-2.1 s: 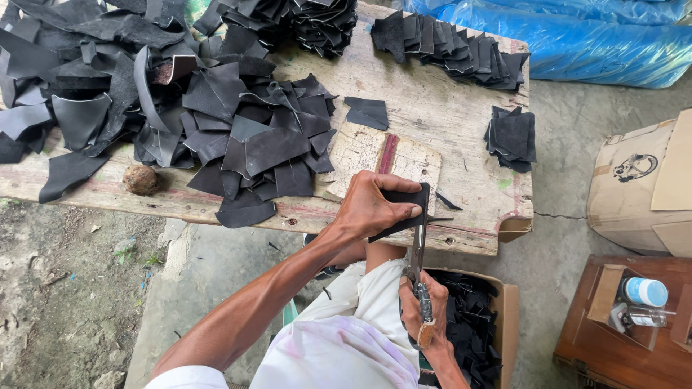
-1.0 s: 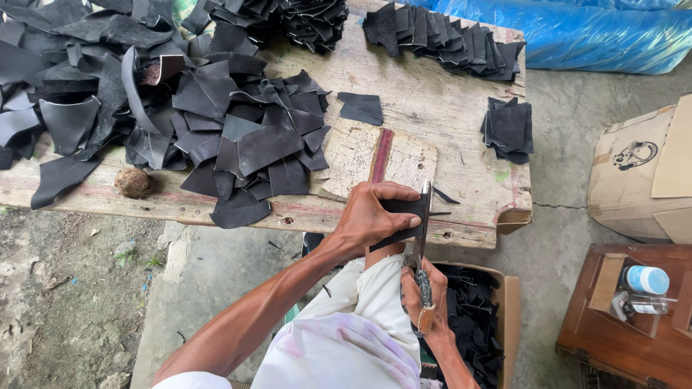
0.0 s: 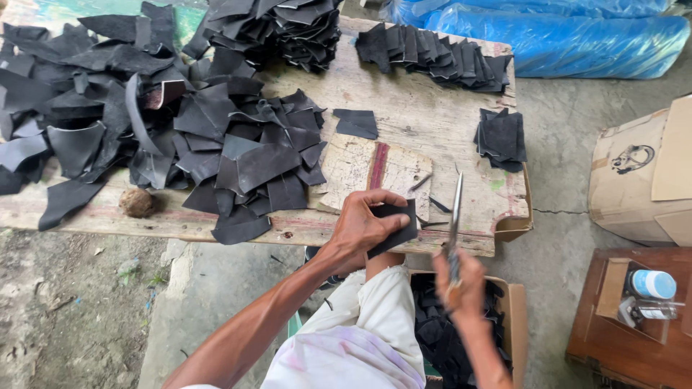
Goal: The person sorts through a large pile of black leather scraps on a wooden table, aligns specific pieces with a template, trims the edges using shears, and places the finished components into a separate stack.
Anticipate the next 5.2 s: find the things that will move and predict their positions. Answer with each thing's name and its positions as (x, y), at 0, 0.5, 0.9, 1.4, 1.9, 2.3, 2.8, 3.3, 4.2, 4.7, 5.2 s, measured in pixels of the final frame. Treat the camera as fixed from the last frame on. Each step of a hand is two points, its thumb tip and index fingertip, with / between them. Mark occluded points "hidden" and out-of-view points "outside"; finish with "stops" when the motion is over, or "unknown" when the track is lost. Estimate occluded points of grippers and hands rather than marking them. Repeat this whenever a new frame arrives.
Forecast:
large metal shears with wrapped handles: (453, 243) (480, 220) (476, 214) stops
four-sided black leather piece: (395, 226) (379, 205) (380, 211) (370, 193) (374, 203) (373, 205) (373, 205) (373, 205) (367, 207) (374, 204) (374, 204)
thin black leather offcut: (440, 205) (440, 205) (441, 207) (426, 192) (440, 207) (429, 224) (431, 224) hidden hidden hidden hidden
short black leather sliver: (421, 182) (421, 182) (421, 182) (352, 177) hidden hidden hidden hidden hidden hidden hidden
left hand: (404, 220)/(404, 205) (368, 201)/(370, 187) (369, 209)/(370, 185) (358, 187)/(365, 167) (360, 198)/(364, 177) (360, 198)/(363, 177) (360, 201)/(367, 184) (359, 203)/(365, 186) (355, 222)/(360, 202) (362, 243)/(367, 210) (200, 120)/(203, 115)
right hand: (436, 252)/(438, 265) (472, 238)/(491, 225) (440, 213)/(433, 196) (440, 224)/(436, 216) (451, 211)/(447, 205) (438, 229)/(436, 221) (437, 235)/(441, 230) (389, 264)/(389, 257) (378, 229)/(373, 206) (371, 231)/(375, 210) (378, 218)/(379, 203)

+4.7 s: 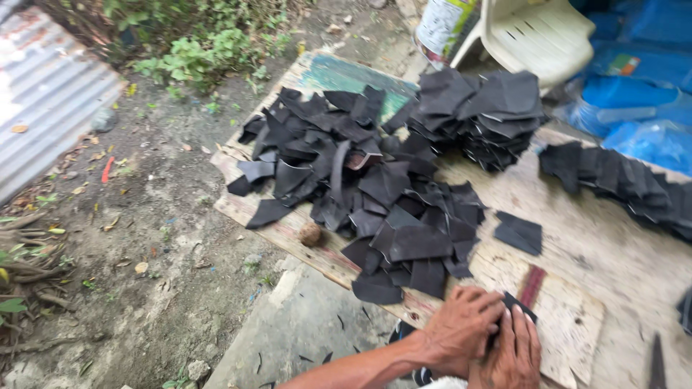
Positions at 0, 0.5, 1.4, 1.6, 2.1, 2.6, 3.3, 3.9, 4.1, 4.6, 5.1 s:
irregular pointed black leather scrap: (253, 129) (253, 129) (296, 109) (384, 130) (524, 291) (512, 297) (520, 297) (507, 290) (510, 293) (508, 291) (508, 287)
left hand: (480, 347)/(497, 313) (369, 179)/(372, 175) (288, 112)/(282, 87) (378, 130)/(379, 116) (513, 275)/(526, 272) (503, 268)/(517, 279) (501, 276)/(511, 272) (511, 279)/(531, 280) (510, 271)/(530, 279) (507, 265)/(528, 281) (504, 264)/(522, 272)
right hand: (491, 335)/(504, 315) (497, 318)/(504, 302) (488, 329)/(494, 305) (483, 339)/(495, 309) (477, 348)/(489, 311) (474, 346)/(487, 309) (475, 342)/(487, 311) (480, 349)/(486, 312) (480, 348)/(487, 313) (482, 347)/(487, 312) (480, 342)/(482, 315)

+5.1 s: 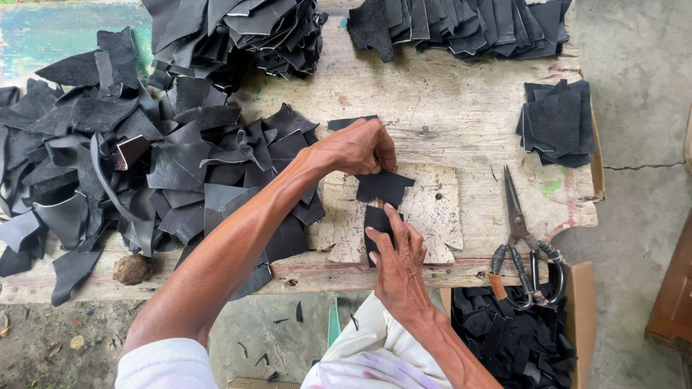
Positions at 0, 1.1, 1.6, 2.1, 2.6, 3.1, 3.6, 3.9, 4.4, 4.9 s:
left hand: (371, 167)/(391, 165) (369, 180)/(389, 177) (366, 169)/(379, 167) (364, 182)/(368, 173) (364, 183)/(368, 175) (368, 179)/(369, 170) (368, 182)/(372, 173) (368, 184)/(372, 174) (372, 205)/(369, 172) (370, 206)/(366, 176)
right hand: (377, 257)/(368, 232) (376, 257)/(366, 239) (380, 259)/(368, 238) (385, 265)/(367, 238) (380, 262)/(368, 239) (383, 263)/(367, 240) (384, 263)/(367, 240) (382, 262)/(367, 240) (398, 255)/(369, 231) (409, 243)/(386, 228)

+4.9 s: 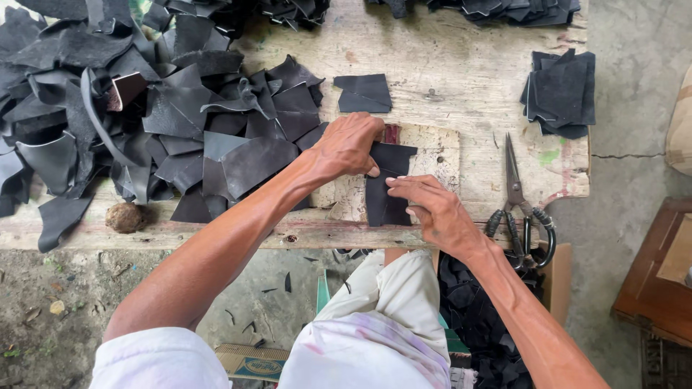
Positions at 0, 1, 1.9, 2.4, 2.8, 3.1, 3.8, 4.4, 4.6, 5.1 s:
irregular pointed black leather scrap: (393, 160) (388, 164) (388, 164) (388, 164) (388, 164) (390, 165) (400, 168) (400, 173) (396, 167) (398, 166)
left hand: (373, 175)/(370, 143) (355, 134)/(356, 121) (359, 122)/(362, 119) (365, 121)/(372, 121) (363, 118)/(366, 116) (358, 144)/(359, 133) (380, 148)/(385, 154) (371, 194)/(379, 177) (369, 179)/(383, 155) (382, 176)/(388, 155)
right hand: (412, 212)/(390, 195) (401, 237)/(375, 190) (398, 231)/(377, 191) (398, 230)/(378, 190) (398, 232)/(377, 191) (400, 232)/(375, 191) (398, 234)/(374, 190) (393, 233)/(376, 200) (394, 232)/(375, 194) (398, 233)/(376, 192)

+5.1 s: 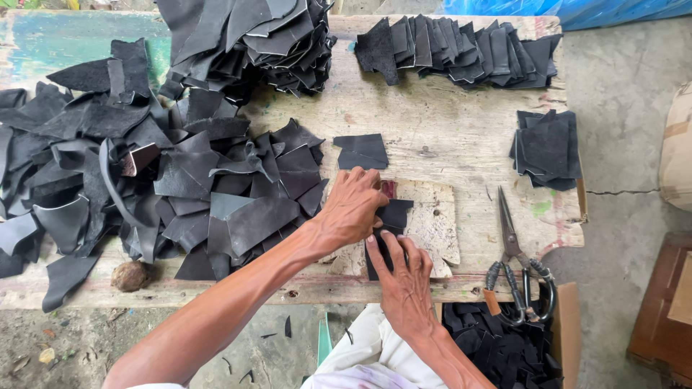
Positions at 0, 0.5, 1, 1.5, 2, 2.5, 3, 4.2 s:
irregular pointed black leather scrap: (394, 214) (396, 207) (397, 207) (401, 204) (404, 206) (404, 203) (383, 200) (391, 189)
left hand: (378, 225)/(383, 204) (372, 211)/(384, 195) (371, 207)/(383, 198) (376, 209)/(387, 196) (382, 213)/(395, 198) (378, 195)/(394, 200) (373, 215)/(387, 185) (375, 177)/(381, 163)
right hand: (396, 281)/(372, 241) (424, 254)/(396, 227) (404, 277)/(388, 254) (409, 282)/(390, 249) (408, 284)/(394, 247) (407, 282)/(394, 246) (458, 280)/(456, 259) (398, 267)/(392, 248)

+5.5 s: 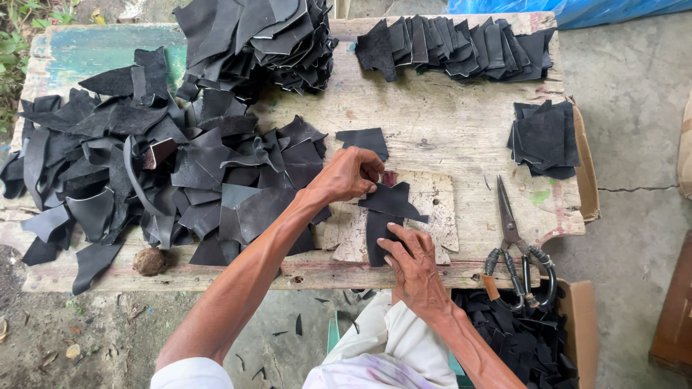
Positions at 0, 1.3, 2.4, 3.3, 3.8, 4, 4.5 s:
large metal shears with wrapped handles: (512, 240) (512, 240) (543, 306) (367, 345) (337, 353) (470, 284) (514, 227)
irregular pointed black leather scrap: (391, 202) (388, 206) (382, 215) (336, 286) (270, 333) (287, 273) (391, 186)
left hand: (371, 188)/(379, 173) (371, 190)/(385, 179) (382, 216)/(371, 205) (341, 289)/(328, 277) (276, 330)/(267, 325) (281, 278)/(283, 269) (386, 177)/(390, 167)
right hand: (392, 262)/(382, 241) (394, 268)/(378, 248) (518, 373)/(511, 323) (345, 365)/(366, 361) (348, 351)/(345, 358) (453, 295)/(483, 297) (516, 252)/(527, 238)

